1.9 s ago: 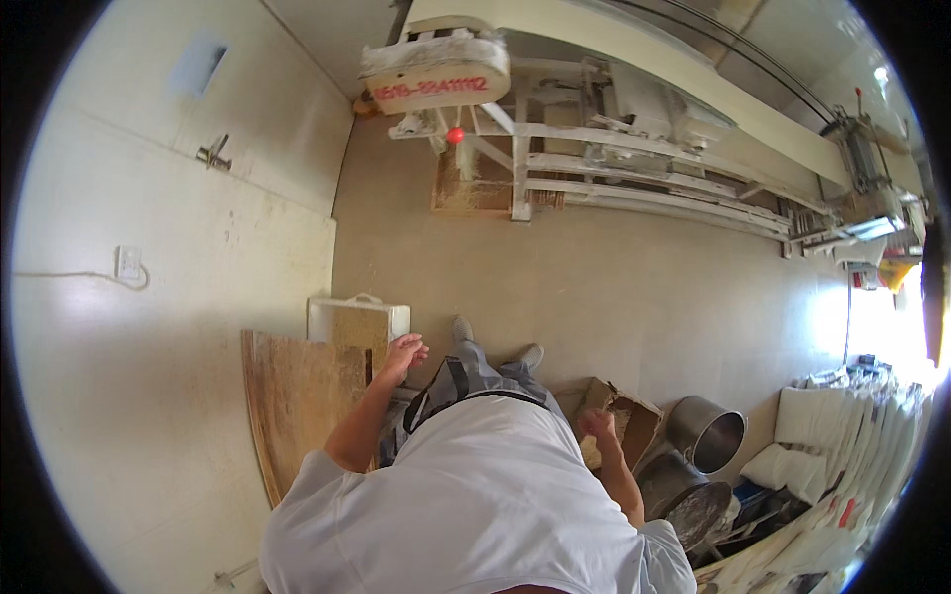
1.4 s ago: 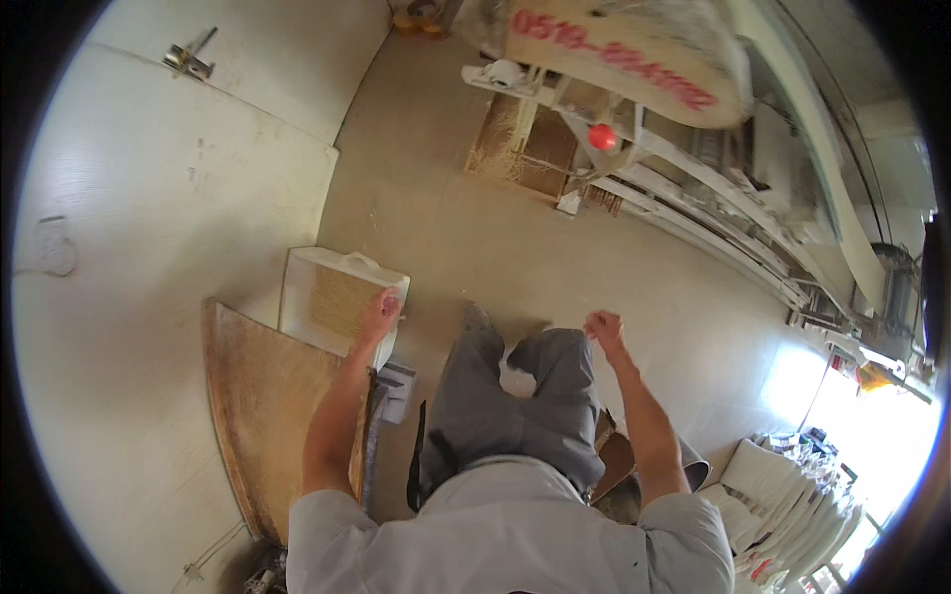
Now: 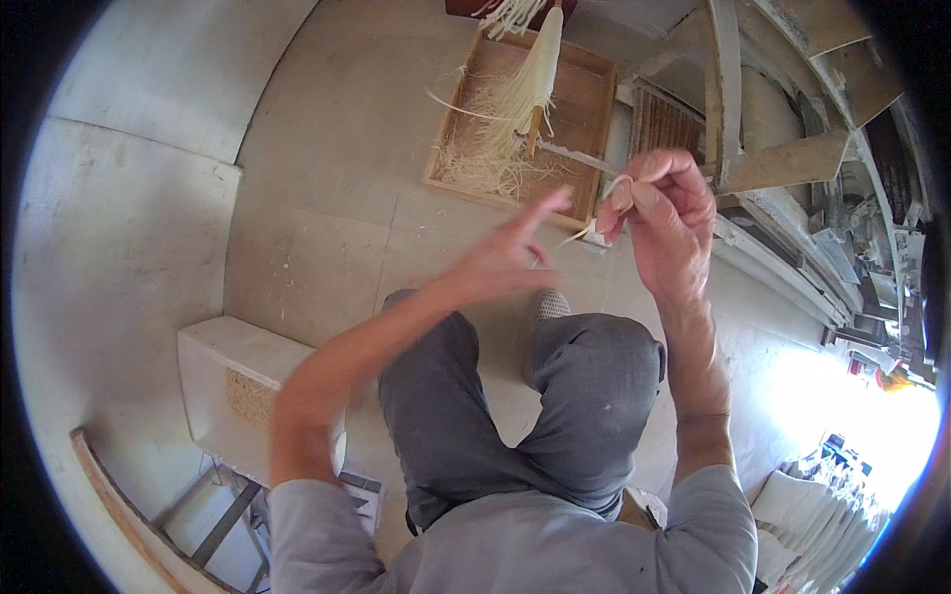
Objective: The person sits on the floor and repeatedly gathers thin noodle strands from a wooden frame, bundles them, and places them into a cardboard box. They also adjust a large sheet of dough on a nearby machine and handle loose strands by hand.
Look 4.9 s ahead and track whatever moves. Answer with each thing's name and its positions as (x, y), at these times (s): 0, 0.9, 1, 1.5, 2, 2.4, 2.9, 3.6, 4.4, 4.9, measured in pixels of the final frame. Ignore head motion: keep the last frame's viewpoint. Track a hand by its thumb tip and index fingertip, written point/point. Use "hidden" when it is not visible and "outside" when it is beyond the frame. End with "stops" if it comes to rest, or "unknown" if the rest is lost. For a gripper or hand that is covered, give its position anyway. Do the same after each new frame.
thin noodle strand: hidden hidden hidden hidden (592, 202) (634, 219) (483, 187) hidden hidden hidden
long looped noodle strands: hidden hidden hidden hidden hidden hidden hidden hidden (532, 177) (565, 205)
left hand: (559, 279)/(564, 206) (443, 167)/(433, 129) (422, 198)/(410, 167) (355, 267)/(352, 250) (495, 237)/(496, 199) (583, 257)/(587, 250) (375, 175)/(392, 179) (401, 177)/(387, 144) (352, 361)/(357, 350) (370, 317)/(368, 306)
right hand: (643, 182)/(643, 172) (587, 226)/(588, 221) (562, 221)/(564, 216) (557, 178)/(559, 177) (627, 194)/(627, 187) (680, 172)/(677, 148) (626, 176)/(611, 160) (616, 220)/(618, 209) (536, 185)/(541, 181) (598, 204)/(598, 199)

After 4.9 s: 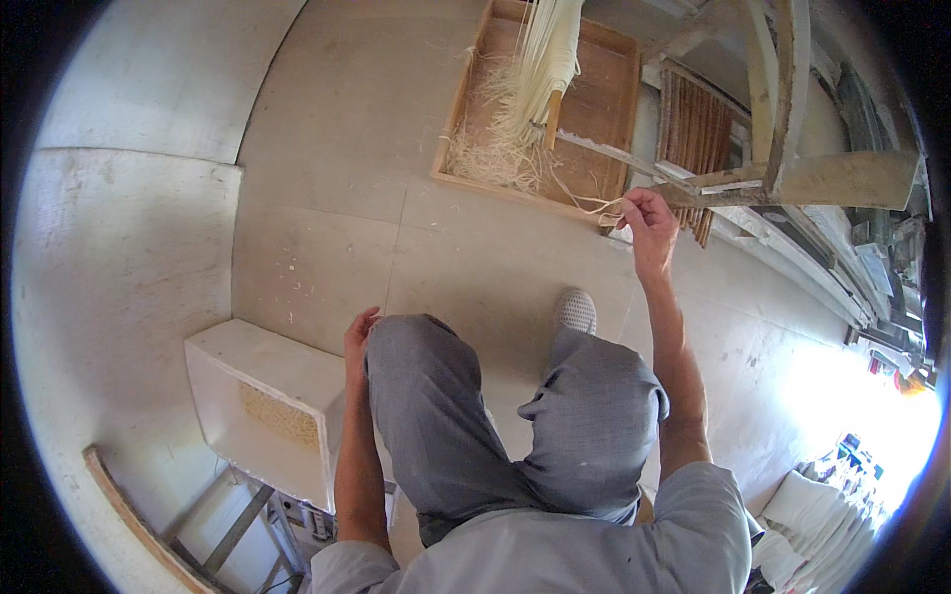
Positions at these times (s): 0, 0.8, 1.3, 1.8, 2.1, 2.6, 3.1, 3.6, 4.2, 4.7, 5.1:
long looped noodle strands: (588, 202) (567, 125) (542, 81) (556, 94) (574, 87) hidden hidden hidden hidden hidden hidden
thin noodle strand: hidden hidden hidden hidden hidden hidden hidden (442, 132) (405, 60) (372, 57) hidden
left hand: (379, 323)/(378, 310) (544, 215)/(548, 192) (527, 144)/(523, 112) (480, 195)/(489, 211) (475, 95)/(481, 107) (402, 219)/(396, 201) (423, 155)/(411, 154) (427, 123)/(421, 127) outside (168, 39)/(181, 42) (444, 147)/(439, 146)
right hand: (626, 201)/(625, 196) (626, 73)/(611, 53) (587, 16)/(575, 3) (676, 5)/outside (695, 69)/(700, 61) (618, 238)/(619, 227) (603, 285)/(602, 277) (612, 296)/(608, 296) (477, 170)/(491, 137) (612, 105)/(601, 93) (610, 254)/(612, 231)

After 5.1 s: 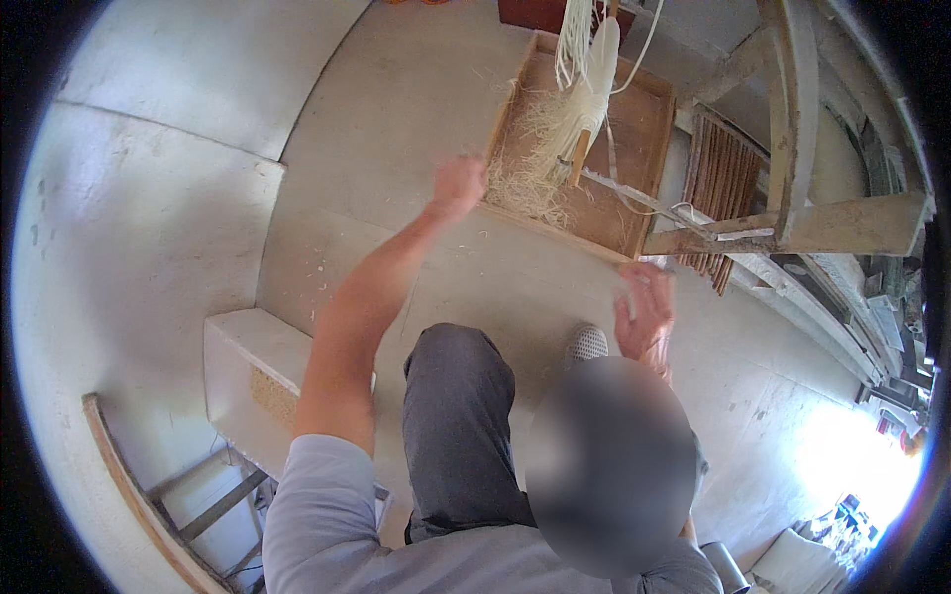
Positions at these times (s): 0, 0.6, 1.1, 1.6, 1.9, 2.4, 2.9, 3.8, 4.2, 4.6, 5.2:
tangled clump of noodle strands: hidden (513, 153) (473, 139) (483, 145) (560, 224) (532, 124) hidden hidden hidden hidden hidden
thin noodle strand: hidden hidden hidden hidden hidden hidden hidden hidden (593, 217) (615, 275) hidden
left hand: (480, 173)/(476, 173) (506, 155)/(503, 160) (457, 102)/(453, 109) (425, 95)/(421, 86) (450, 174)/(440, 142) (497, 168)/(506, 189) (486, 148)/(483, 115) (440, 215)/(445, 209) (439, 246)/(441, 222) (579, 282)/(584, 278) (499, 163)/(497, 133)
right hand: (624, 292)/(628, 269) (611, 321)/(611, 311) (515, 218)/(532, 172) (539, 193)/(532, 208) (546, 168)/(558, 187) (600, 103)/(649, 122) (655, 246)/(663, 226) (615, 218)/(614, 209) (613, 236)/(612, 241) (679, 280)/(662, 280) (657, 261)/(672, 238)

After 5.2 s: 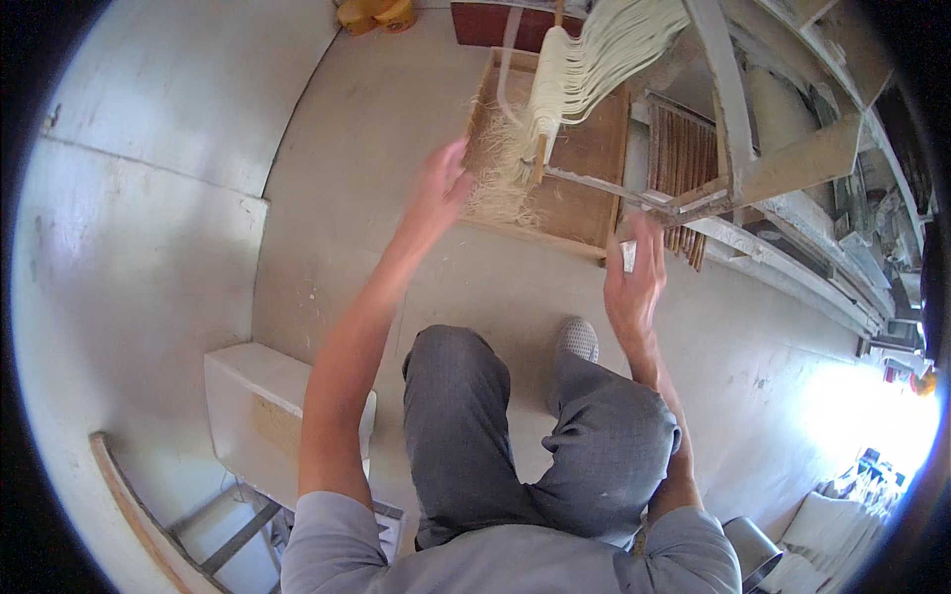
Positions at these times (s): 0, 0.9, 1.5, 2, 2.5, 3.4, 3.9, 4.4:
wooden rod draped with noodles: (548, 86) (548, 86) (549, 80) (532, 76) (471, 162) (468, 170) stops
thin wooden rod: hidden hidden (702, 253) (719, 299) (653, 293) (469, 103) (492, 62) (575, 72)
left hand: (468, 172)/(463, 145) (523, 154)/(509, 167) (561, 128)/(555, 138) (522, 120)/(516, 130) (480, 209)/(473, 216) (444, 216)/(442, 211) (436, 218)/(438, 213) (450, 216)/(451, 212)
right hand: (624, 239)/(634, 216) (705, 253)/(707, 257) (700, 268)/(700, 264) (706, 359)/(699, 374) (653, 386)/(643, 402) (474, 118)/(475, 134) (496, 126)/(500, 146) (573, 131)/(580, 139)

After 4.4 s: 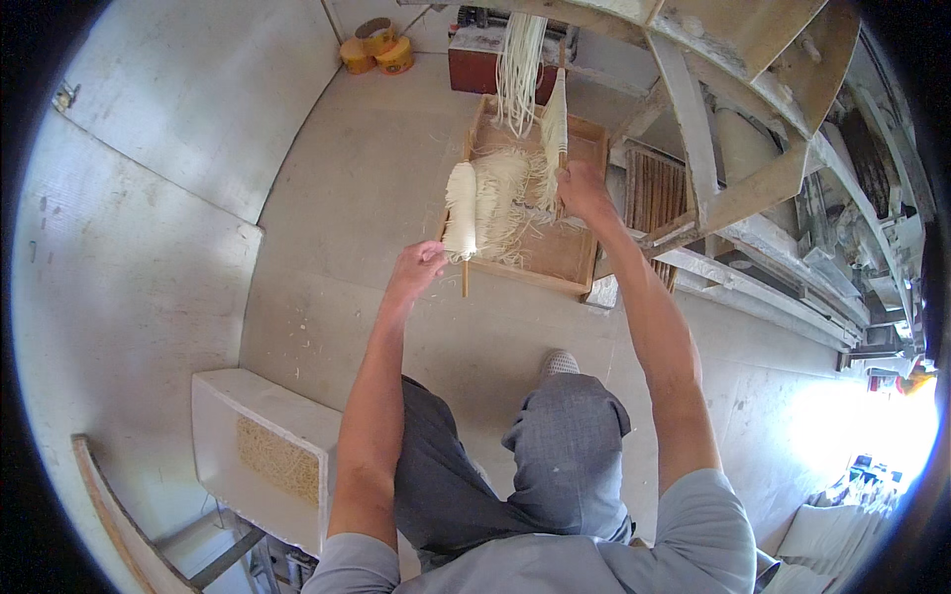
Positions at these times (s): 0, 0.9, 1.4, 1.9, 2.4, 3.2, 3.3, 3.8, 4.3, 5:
wooden rod draped with noodles: (462, 208) (462, 208) (462, 209) (471, 200) (457, 188) (457, 188) (457, 188) (457, 188) (457, 188) (460, 205)
thin wooden rod: (562, 122) (546, 131) (535, 138) stops
thin noodle strand: hidden hidden hidden hidden hidden hidden hidden (444, 208) (485, 170) hidden
left hand: (444, 252)/(444, 249) (443, 250)/(443, 250) (458, 255)/(458, 273) (438, 251)/(457, 269) (429, 247)/(426, 253) (487, 204)/(486, 215) (496, 170)/(492, 179) (432, 147)/(436, 136) (400, 142)/(407, 131) (448, 235)/(461, 263)
right hand: (558, 175)/(564, 183) (501, 179)/(505, 174) (524, 105)/(529, 94) (565, 225)/(574, 219) (578, 240)/(580, 237) (645, 194)/(632, 195) (636, 184)/(625, 182) (440, 237)/(437, 211) (582, 202)/(579, 203) (548, 285)/(557, 269)

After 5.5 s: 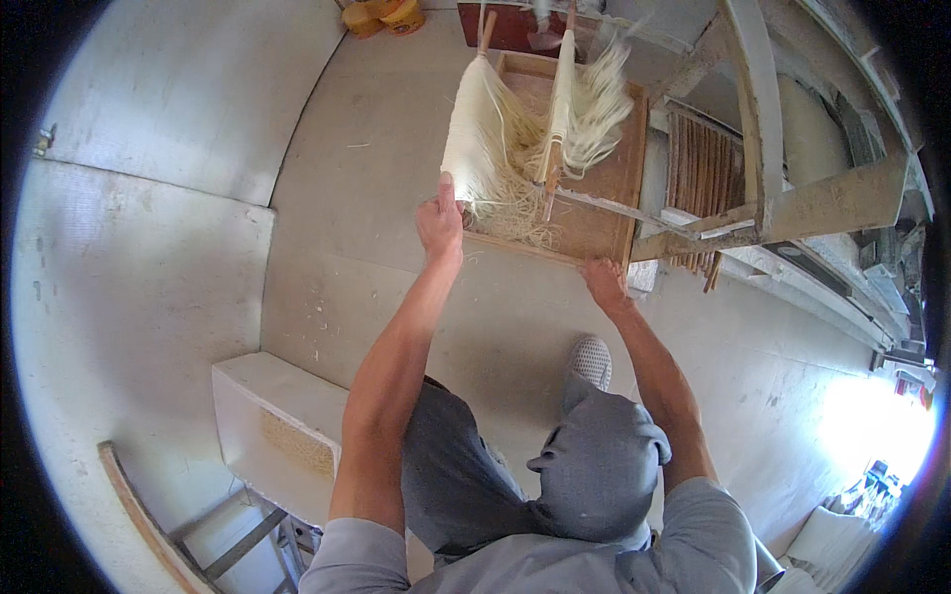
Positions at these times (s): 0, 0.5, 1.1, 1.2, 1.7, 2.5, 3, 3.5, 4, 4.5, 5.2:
wooden rod draped with noodles: (473, 131) (417, 175) (386, 225) (383, 240) (417, 476) hidden hidden outside (664, 510) (637, 475) hidden
left hand: (444, 175)/(457, 216) (379, 257)/(401, 292) (320, 330)/(351, 345) (312, 355)/(343, 367) outside unknown
right hand: (584, 272)/(589, 264) (426, 229)/(421, 213) (445, 201)/(446, 190) (451, 207)/(453, 195) (526, 390)/(535, 350) unknown

